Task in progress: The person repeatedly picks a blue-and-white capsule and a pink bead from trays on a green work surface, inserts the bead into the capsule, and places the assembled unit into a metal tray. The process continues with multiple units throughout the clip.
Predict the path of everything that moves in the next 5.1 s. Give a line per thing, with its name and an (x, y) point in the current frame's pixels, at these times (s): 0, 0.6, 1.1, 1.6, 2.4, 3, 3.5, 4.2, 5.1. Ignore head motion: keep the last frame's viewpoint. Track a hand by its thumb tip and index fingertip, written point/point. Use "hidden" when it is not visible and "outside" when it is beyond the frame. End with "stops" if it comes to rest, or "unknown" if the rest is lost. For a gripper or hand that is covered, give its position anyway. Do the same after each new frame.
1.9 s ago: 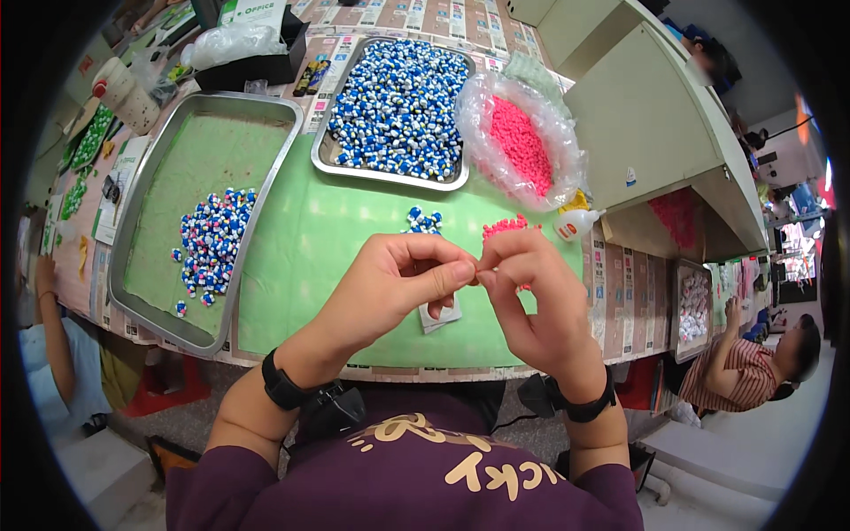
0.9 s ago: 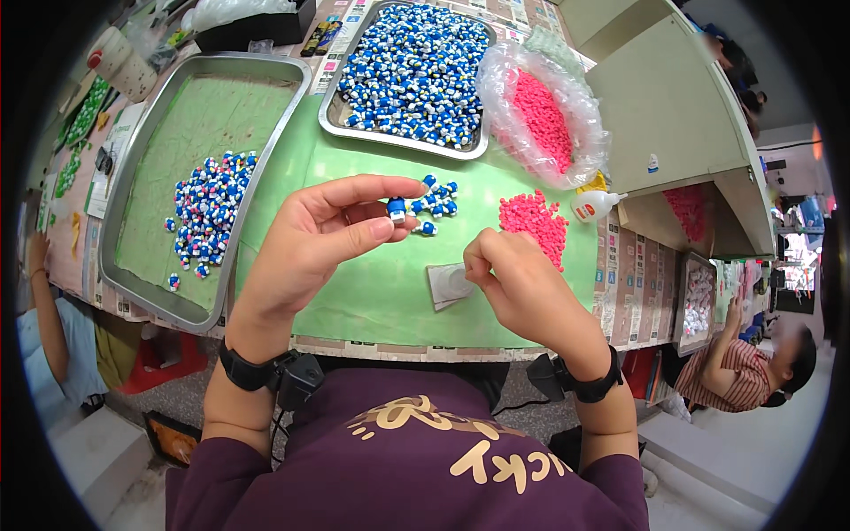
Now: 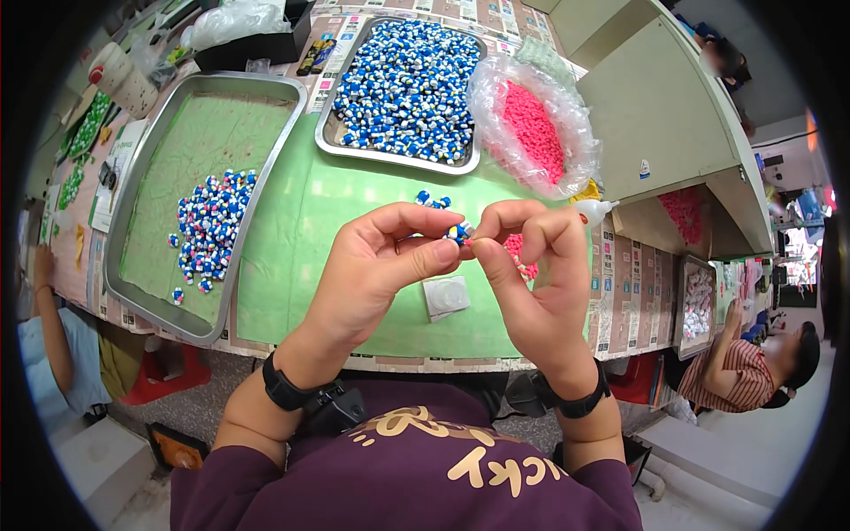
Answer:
blue-and-white capsule: (460, 234) (419, 237) (215, 203) hidden hidden hidden hidden hidden hidden
blue-and-white capsule: hidden hidden (390, 243) (384, 233) hidden hidden hidden (385, 212) (463, 227)
small pink bead: hidden hidden hidden hidden hidden (481, 260) (493, 254) hidden (473, 233)
left hand: (447, 245)/(452, 218) (412, 245)/(412, 223) (243, 198)/(233, 183) (381, 237)/(382, 226) (454, 256)/(462, 256) (466, 266)/(478, 258) (481, 259)/(483, 245) (381, 225)/(388, 194) (458, 247)/(453, 215)
right hand: (479, 242)/(517, 246) (479, 241)/(519, 235) (532, 263)/(541, 261) (511, 267)/(516, 264) (480, 284)/(493, 278) (488, 269)/(510, 270) (504, 255)/(540, 253) (480, 282)/(475, 279) (481, 235)/(512, 244)

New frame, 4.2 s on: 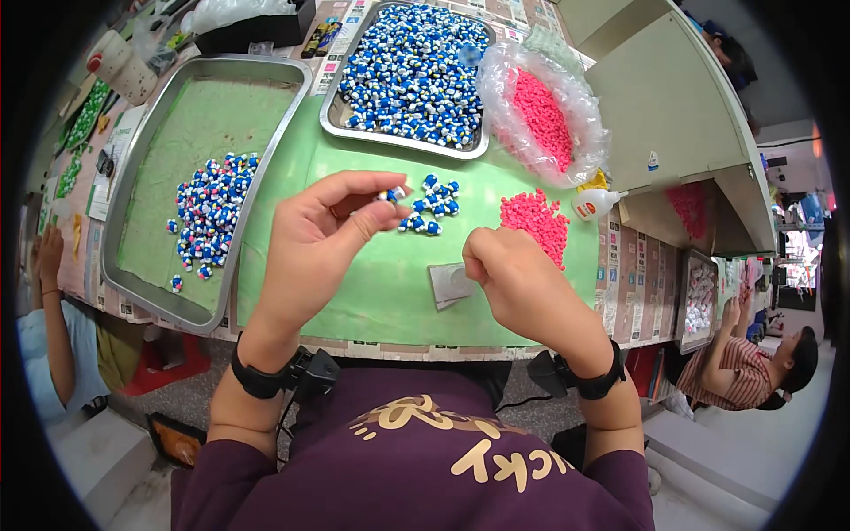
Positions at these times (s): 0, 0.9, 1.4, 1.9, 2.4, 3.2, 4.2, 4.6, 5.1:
blue-and-white capsule: (393, 195) (475, 212) (324, 175) (201, 187) hidden hidden hidden hidden hidden
blue-and-white capsule: (405, 224) (405, 224) (405, 224) (405, 224) (402, 222) hidden hidden (412, 203) (477, 215)
small pink bead: hidden hidden hidden hidden (534, 263) (510, 276) (499, 262) (499, 254) (498, 241)
left hand: (389, 208)/(396, 177) (470, 233)/(466, 199) (324, 193)/(312, 170) (225, 189)/(219, 168) (401, 233)/(401, 210) (502, 266)/(505, 266) (459, 240)/(470, 218) (403, 213)/(412, 184) (454, 213)/(469, 197)
right hand: (488, 269)/(483, 266) (495, 220)/(526, 230) (548, 236)/(570, 235) (537, 271)/(543, 268) (543, 264)/(554, 261) (515, 279)/(546, 284) (510, 265)/(528, 261) (488, 271)/(487, 272) (511, 243)/(547, 258)

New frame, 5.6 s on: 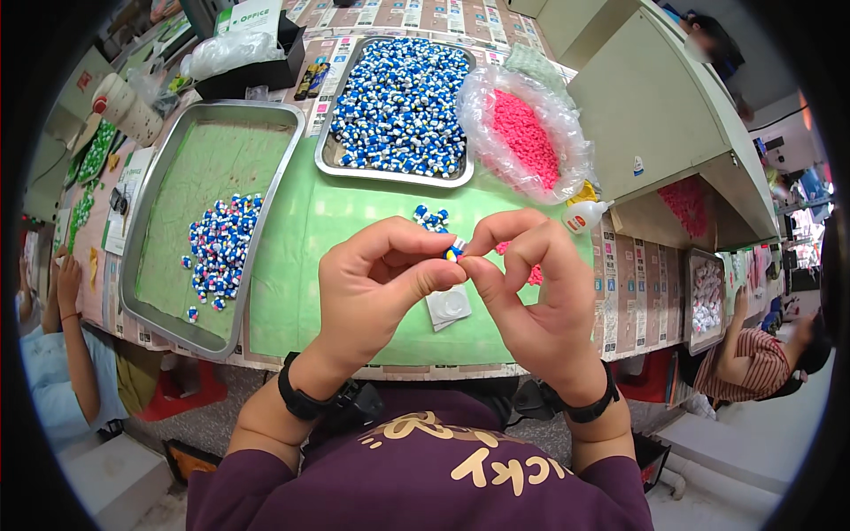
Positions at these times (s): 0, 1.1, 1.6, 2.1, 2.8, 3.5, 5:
blue-and-white capsule: hidden (413, 253) (409, 253) hidden hidden hidden (440, 274)
small pink bead: hidden hidden hidden hidden (477, 260) hidden (446, 278)
left hand: (452, 272)/(447, 241) (363, 239)/(353, 216) (409, 264)/(408, 254) (429, 269)/(441, 265) (460, 270)/(465, 258) (388, 269)/(402, 244) (441, 295)/(443, 259)
right hand: (468, 265)/(504, 270) (532, 279)/(536, 277) (525, 284)/(526, 283) (510, 291)/(523, 288) (487, 270)/(512, 264) (493, 292)/(487, 287) (451, 281)/(478, 288)

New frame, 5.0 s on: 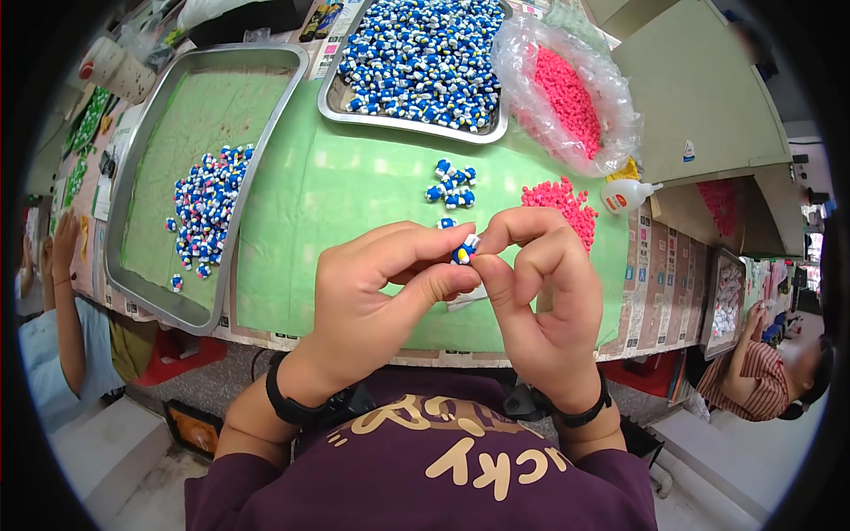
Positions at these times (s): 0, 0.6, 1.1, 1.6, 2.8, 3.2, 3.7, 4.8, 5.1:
blue-and-white capsule: (465, 251) (187, 206) hidden hidden hidden hidden hidden hidden hidden
blue-and-white capsule: (448, 223) (448, 223) (448, 223) (442, 230) hidden hidden (381, 237) (462, 256) (452, 264)
small pink bead: hidden hidden hidden (529, 231) (492, 265) (497, 270) hidden (472, 266) (462, 268)
left hand: (464, 276)/(469, 231) (192, 213)/(188, 195) (316, 206)/(315, 184) (430, 237)/(440, 223) (475, 273)/(478, 261) (477, 270)/(483, 261) (388, 253)/(402, 222) (455, 274)/(464, 232) (454, 289)/(455, 244)
right hand: (478, 261)/(513, 275) (560, 222)/(566, 218) (531, 218)/(533, 218) (540, 246)/(542, 237) (505, 273)/(531, 262) (507, 275)/(539, 260) (503, 278)/(500, 271) (482, 271)/(518, 281) (472, 272)/(515, 276)

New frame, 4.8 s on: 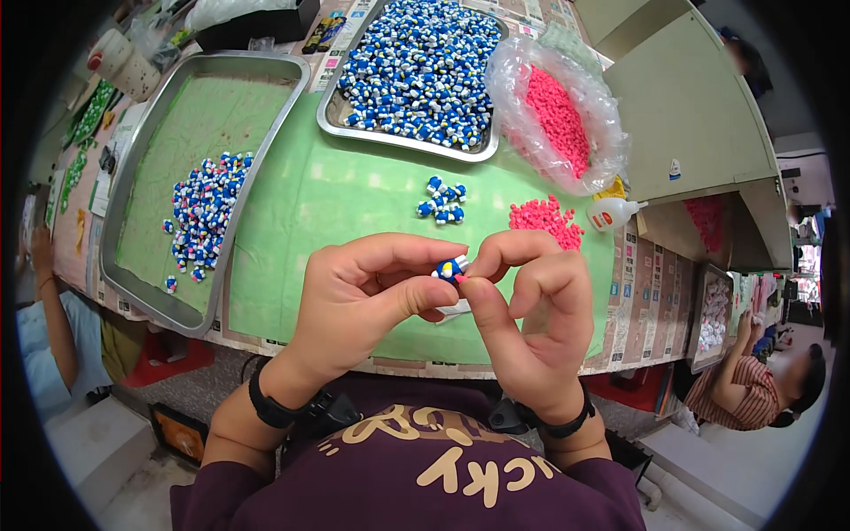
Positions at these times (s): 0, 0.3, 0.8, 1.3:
blue-and-white capsule: (450, 269) (441, 276) (188, 207) hidden
small cluster of blue-and-white capsules: (442, 200) (442, 200) (442, 200) (442, 227)
left hand: (443, 286)/(453, 246) (442, 300)/(444, 258) (192, 211)/(191, 192) (339, 221)/(340, 190)
right hand: (469, 284)/(503, 293) (460, 284)/(501, 289) (490, 218)/(481, 192) (495, 226)/(458, 206)

